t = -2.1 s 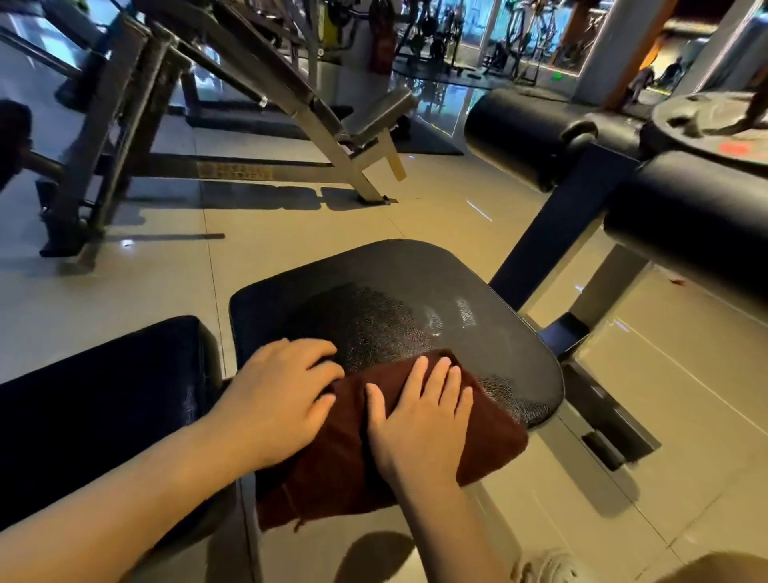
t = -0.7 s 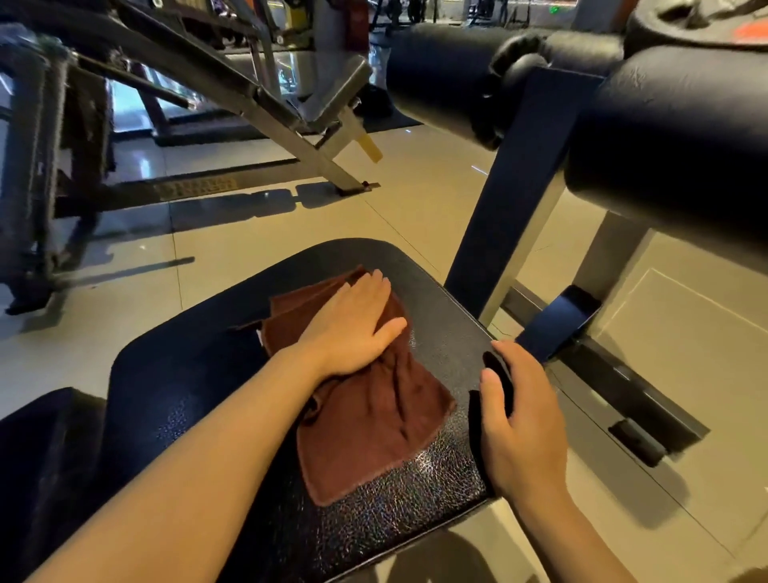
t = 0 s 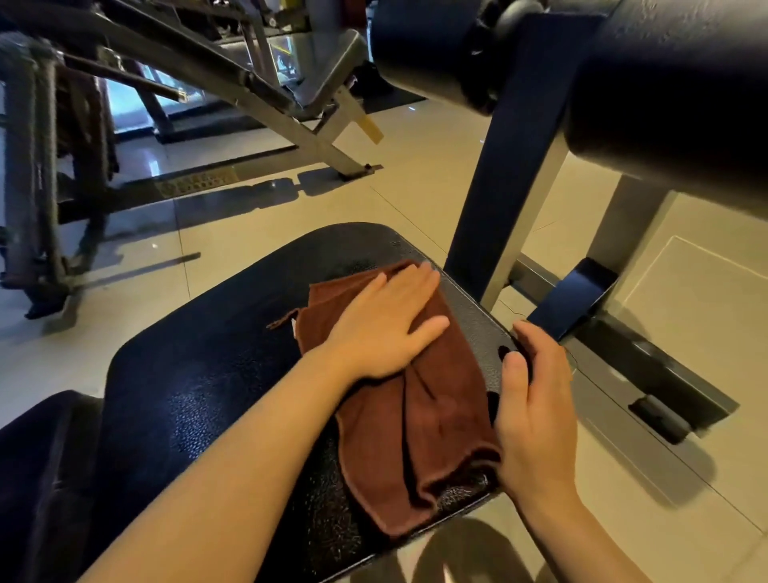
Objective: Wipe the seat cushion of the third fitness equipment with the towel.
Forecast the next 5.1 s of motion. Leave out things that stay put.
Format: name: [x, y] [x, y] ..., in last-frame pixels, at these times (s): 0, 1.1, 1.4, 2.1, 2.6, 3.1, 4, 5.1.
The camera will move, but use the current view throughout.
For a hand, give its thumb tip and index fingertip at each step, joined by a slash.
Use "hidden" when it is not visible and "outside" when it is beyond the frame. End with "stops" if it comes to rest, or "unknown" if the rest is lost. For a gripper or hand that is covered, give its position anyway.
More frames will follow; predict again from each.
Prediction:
reddish-brown towel: [396, 379] [400, 402] [403, 494] [376, 398] [404, 418] [403, 340] [404, 437] [422, 398]
left hand: [445, 321]/[437, 268] [459, 345]/[439, 286] [498, 484]/[482, 380] [425, 350]/[374, 286] [420, 318]/[422, 277] [253, 467]/[257, 439] [279, 468]/[269, 426] [277, 462]/[278, 436]
right hand: [519, 355]/[509, 318] [529, 355]/[517, 322] [538, 355]/[533, 326] [522, 357]/[496, 325] [425, 345]/[418, 302] [343, 315]/[378, 273] [359, 397]/[390, 329] [363, 371]/[383, 317]

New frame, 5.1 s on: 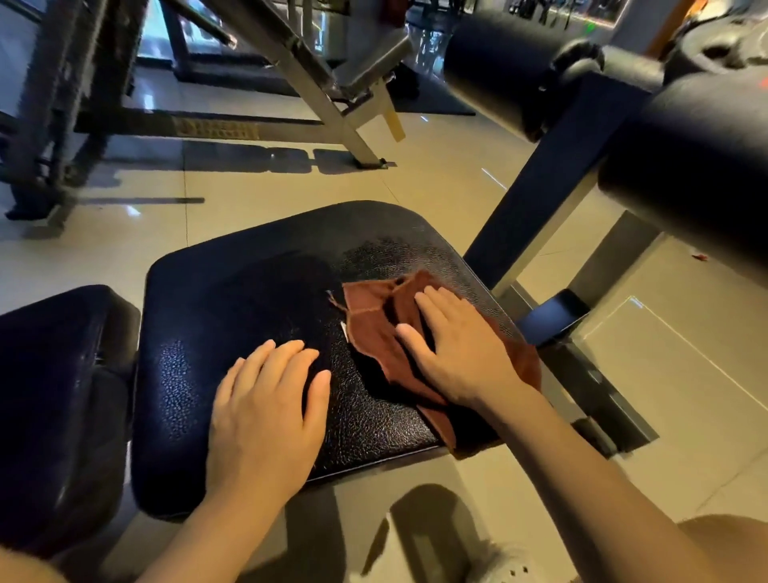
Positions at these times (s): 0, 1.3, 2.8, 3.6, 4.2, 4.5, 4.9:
reddish-brown towel: [438, 355] [403, 376] [389, 330] [399, 306] [416, 381] [418, 315] [339, 393]
left hand: [321, 374]/[311, 361] [308, 364]/[304, 334] [307, 381]/[308, 338] [300, 367]/[299, 333] [305, 372]/[299, 335] [306, 368]/[303, 333] [291, 365]/[280, 334]
right hand: [398, 321]/[414, 285] [337, 328]/[367, 290] [337, 320]/[355, 268] [348, 280]/[375, 239] [395, 337]/[423, 284] [375, 273]/[402, 235] [270, 379]/[267, 319]

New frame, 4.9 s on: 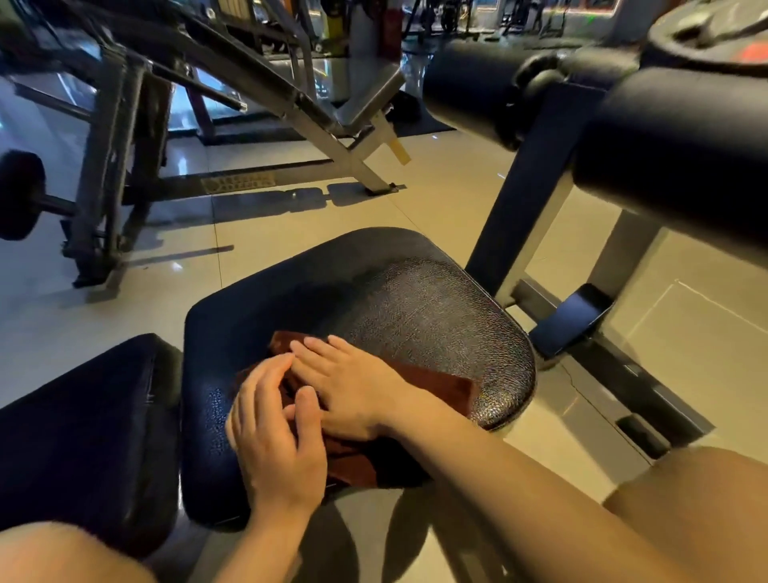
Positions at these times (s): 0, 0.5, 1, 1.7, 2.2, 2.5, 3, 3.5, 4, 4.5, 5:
reddish-brown towel: [354, 406] [353, 412] [417, 373] [319, 407] [397, 402] [401, 409] [385, 289] [249, 363] [375, 281] [221, 364] [413, 347]
left hand: [300, 382]/[293, 357] [334, 440]/[319, 425] [287, 407]/[275, 384] [258, 394]/[240, 359] [257, 402]/[253, 369] [260, 395]/[259, 371] [278, 397]/[275, 373] [258, 400]/[250, 367] [265, 390]/[260, 362] [246, 391]/[241, 360] [261, 399]/[253, 372]
right hand: [289, 399]/[284, 346] [396, 425]/[430, 432] [432, 323]/[466, 299] [275, 374]/[290, 326] [446, 379]/[433, 327] [409, 364]/[452, 323] [351, 254]/[382, 234] [194, 347]/[206, 305] [338, 247]/[365, 227] [157, 373]/[158, 348] [392, 312]/[409, 280]

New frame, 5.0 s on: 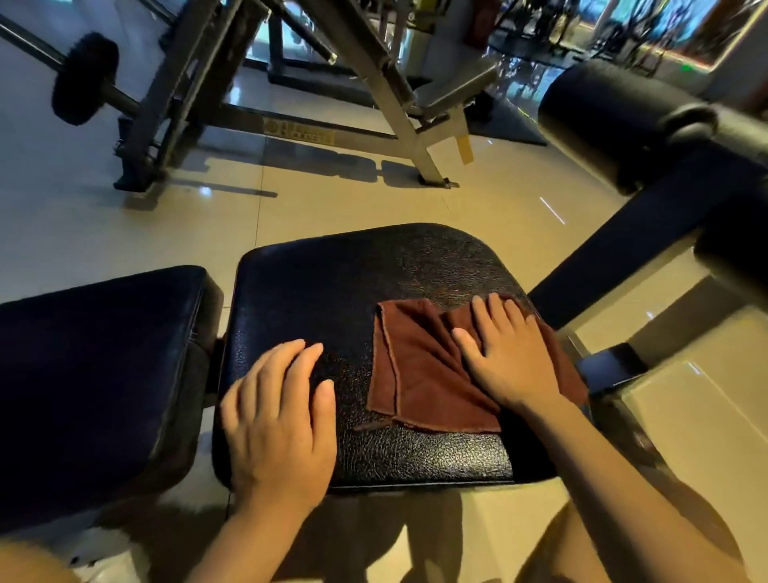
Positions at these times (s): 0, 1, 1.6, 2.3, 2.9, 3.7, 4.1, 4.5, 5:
reddish-brown towel: [462, 364] [393, 356] [487, 431] [469, 422] [452, 319] [412, 283] [347, 345] [403, 437] [382, 469]
left hand: [319, 379]/[311, 346] [332, 384]/[324, 343] [335, 381]/[323, 352] [340, 384]/[324, 346] [332, 381]/[323, 351] [334, 379]/[338, 351] [313, 377]/[317, 343] [285, 431]/[301, 409] [359, 389]/[366, 360]
right hand: [455, 324]/[474, 295] [359, 303]/[373, 263] [509, 404]/[527, 348] [490, 356]/[517, 312] [426, 282]/[449, 256] [381, 236]/[404, 215] [287, 319]/[308, 271] [413, 386]/[470, 349] [434, 450]/[507, 488]

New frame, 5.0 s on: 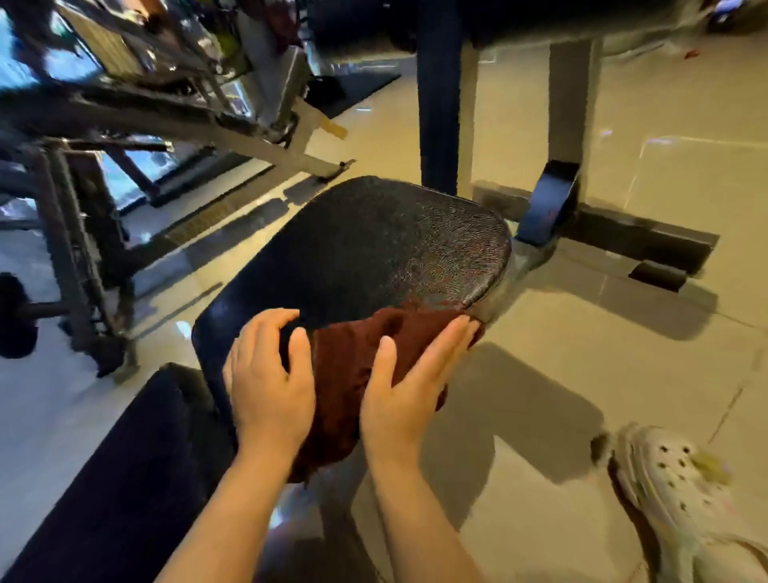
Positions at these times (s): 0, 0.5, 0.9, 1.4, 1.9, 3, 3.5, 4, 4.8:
reddish-brown towel: [366, 375] [448, 291] [447, 326] [454, 285] [437, 332] [401, 333] [397, 336] [412, 332] [312, 424]
left hand: [297, 331]/[300, 313] [350, 320]/[349, 298] [361, 324]/[362, 303] [358, 320]/[366, 306] [349, 326]/[355, 302] [293, 358]/[296, 362] [334, 307]/[357, 288] [365, 326]/[387, 298] [203, 407]/[204, 397]
right hand: [392, 332]/[467, 316] [489, 213]/[483, 210] [458, 290]/[506, 281] [482, 208]/[476, 213] [437, 294]/[478, 265] [388, 272]/[410, 260] [429, 328]/[443, 302] [425, 366]/[465, 312] [354, 273]/[322, 275]

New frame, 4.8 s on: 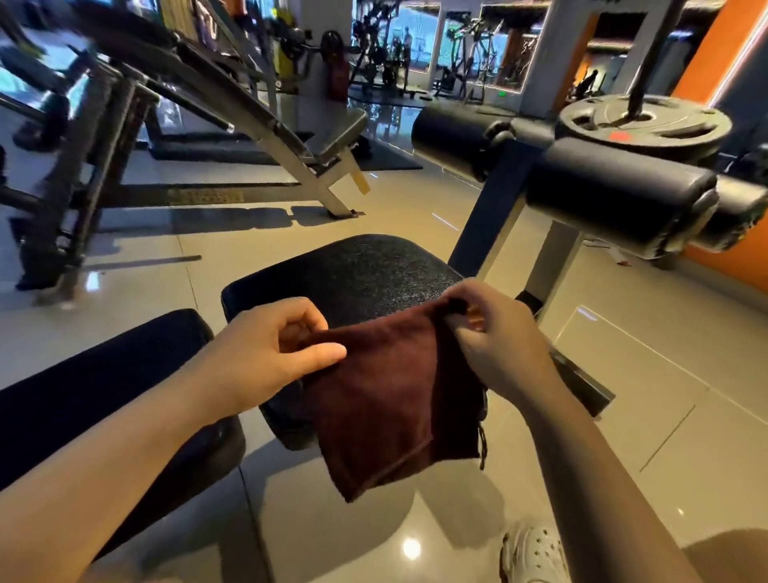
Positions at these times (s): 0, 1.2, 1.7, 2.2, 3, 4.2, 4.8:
reddish-brown towel: [396, 391] [380, 252] [306, 289] [447, 290] [370, 355] [430, 363] [413, 367]
left hand: [347, 349]/[334, 345] [295, 326]/[269, 297] [249, 297]/[248, 276] [242, 343]/[253, 317] [252, 366]/[256, 338] [316, 369]/[312, 348] [311, 368]/[302, 354]
right hand: [446, 309]/[430, 302] [353, 247]/[360, 236] [267, 292]/[272, 271] [421, 281]/[431, 265] [337, 370]/[339, 330] [428, 394]/[419, 356] [393, 408]/[373, 381]

